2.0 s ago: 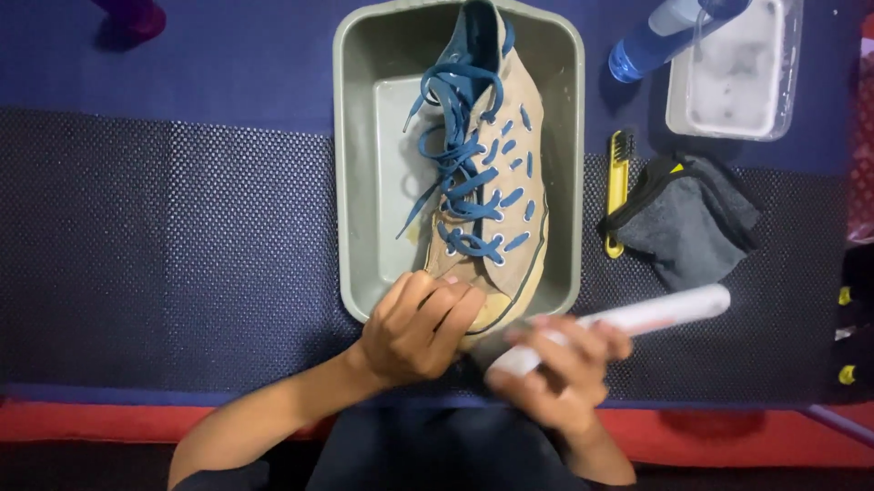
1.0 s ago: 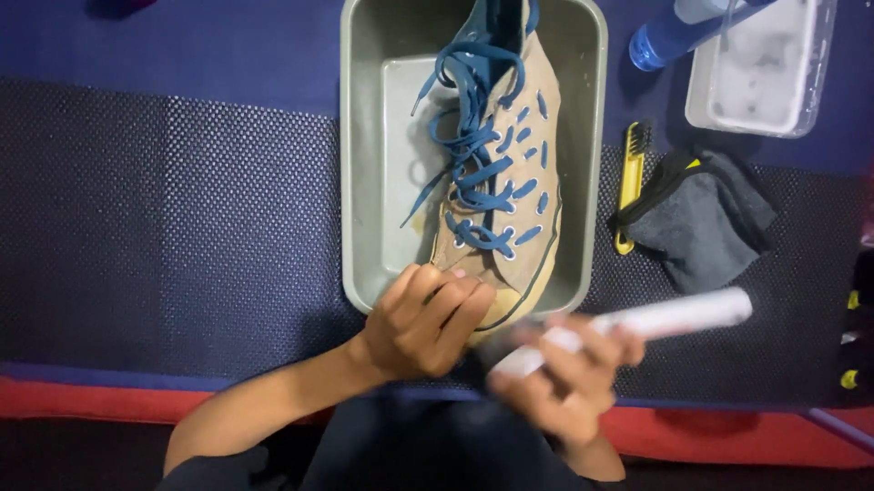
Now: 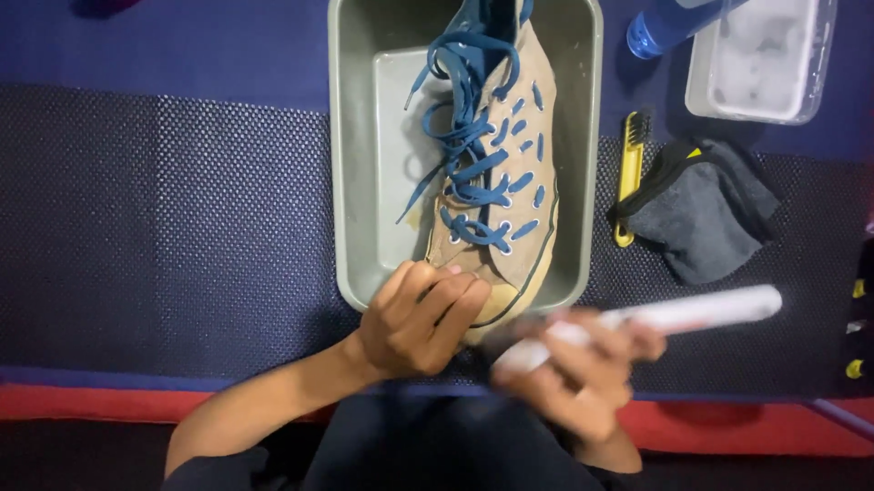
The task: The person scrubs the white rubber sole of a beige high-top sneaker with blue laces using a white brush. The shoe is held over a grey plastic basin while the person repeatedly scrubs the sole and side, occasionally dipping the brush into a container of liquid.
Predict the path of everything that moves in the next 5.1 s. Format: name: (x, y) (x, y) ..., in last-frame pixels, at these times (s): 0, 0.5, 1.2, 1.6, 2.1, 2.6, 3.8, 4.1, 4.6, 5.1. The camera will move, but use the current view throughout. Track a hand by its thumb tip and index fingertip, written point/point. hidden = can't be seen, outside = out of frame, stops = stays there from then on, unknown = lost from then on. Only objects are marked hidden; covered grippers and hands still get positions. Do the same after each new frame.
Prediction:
white long-handled scrub brush: (635, 323) (625, 318) (640, 273) (630, 298) (630, 300) (627, 298) (623, 299) (628, 280) (611, 330) (610, 356)
left hand: (473, 290)/(482, 283) (471, 289)/(481, 287) (473, 286)/(483, 286) (477, 313)/(478, 289) (467, 302)/(476, 294) (467, 279)/(472, 292) (465, 285)/(471, 288) (466, 283)/(479, 285) (480, 289)/(480, 285) (483, 288)/(484, 286)
right hand: (501, 351)/(537, 382) (542, 365)/(528, 358) (553, 322)/(544, 313) (533, 345)/(532, 355) (547, 357)/(543, 364) (541, 343)/(544, 344) (559, 325)/(556, 305) (575, 307)/(565, 311) (529, 372)/(529, 377) (493, 382)/(498, 406)

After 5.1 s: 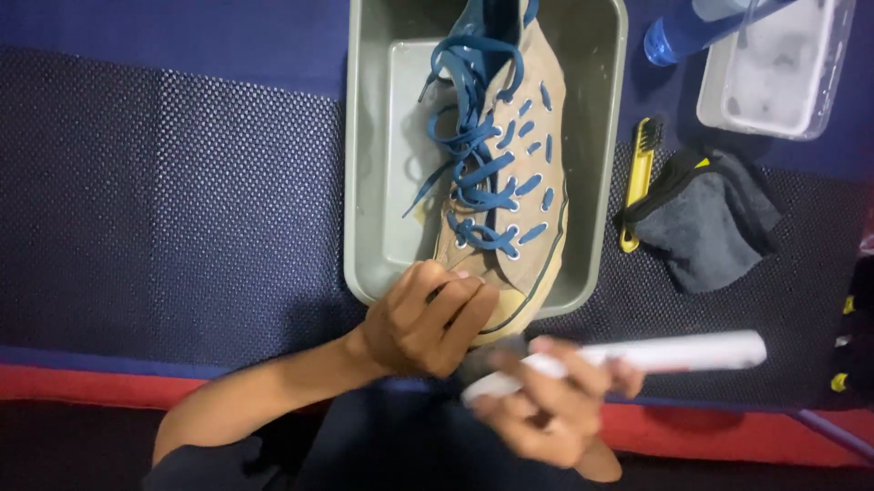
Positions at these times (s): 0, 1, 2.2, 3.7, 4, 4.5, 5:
beige high-top sneaker with blue laces: (504, 172) (502, 171) (500, 171) (507, 172) (509, 170) (511, 171) (485, 171)
white long-handled scrub brush: (612, 364) (629, 293) (626, 344) (633, 274) (629, 270) (639, 284) (635, 270)
left hand: (487, 291)/(488, 288) (475, 299)/(488, 286) (486, 294)/(488, 284) (480, 296)/(496, 274) (485, 299)/(493, 280) (495, 340)/(481, 282) (457, 342)/(450, 284)
right hand: (491, 385)/(496, 408) (558, 334)/(556, 330) (488, 365)/(508, 374) (578, 292)/(582, 291) (584, 301)/(566, 300) (554, 319)/(554, 322) (567, 328)/(550, 304)

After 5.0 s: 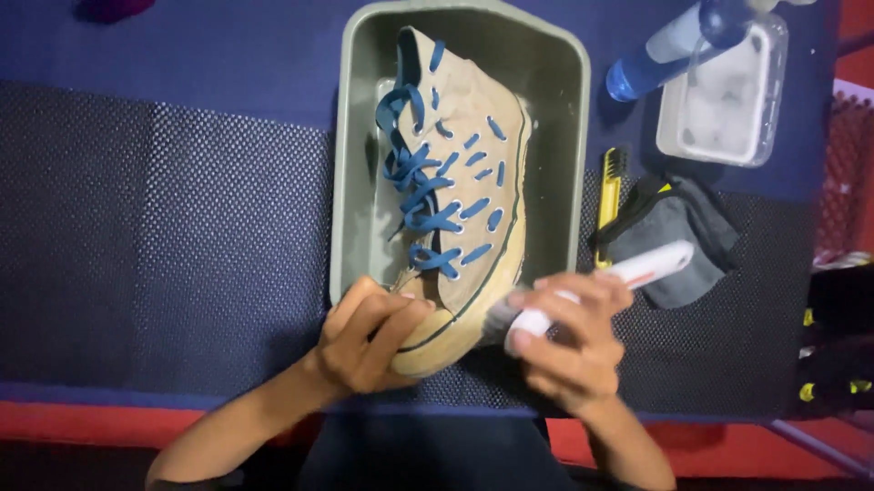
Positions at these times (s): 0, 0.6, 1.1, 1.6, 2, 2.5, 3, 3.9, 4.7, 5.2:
beige high-top sneaker with blue laces: (459, 202) (460, 203) (459, 203) (458, 203) (456, 204) (459, 202) (442, 203) (439, 215) stops
white long-handled scrub brush: (598, 289) (609, 243) (594, 224) (597, 174) (598, 207) (599, 171) (594, 161) (629, 174) (643, 162) (653, 153)
left hand: (436, 362)/(428, 307) (416, 345)/(423, 303) (416, 357)/(421, 302) (415, 356)/(419, 303) (420, 360)/(417, 303) (421, 350)/(419, 302) (415, 330)/(388, 289) (389, 346)/(361, 301) stops
right hand: (539, 345)/(524, 323) (518, 320)/(507, 318) (536, 325)/(507, 299) (550, 285)/(513, 251) (551, 314)/(505, 276) (534, 236)/(514, 215) (532, 187)/(512, 176) (557, 184)/(527, 165) (564, 170)/(533, 151) (567, 169)/(528, 148)

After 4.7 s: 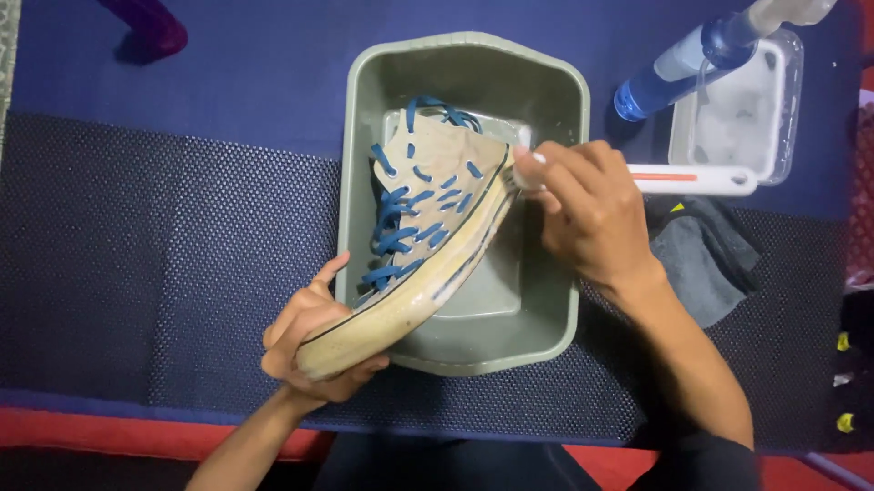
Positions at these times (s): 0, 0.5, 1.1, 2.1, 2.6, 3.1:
white long-handled scrub brush: (632, 177) (644, 168) (646, 177) (659, 192) (648, 160) (639, 158)
right hand: (554, 186)/(522, 168) (560, 185)/(518, 165) (561, 179)/(520, 161) (558, 186)/(519, 170) (555, 160)/(522, 136) (545, 156)/(518, 141)

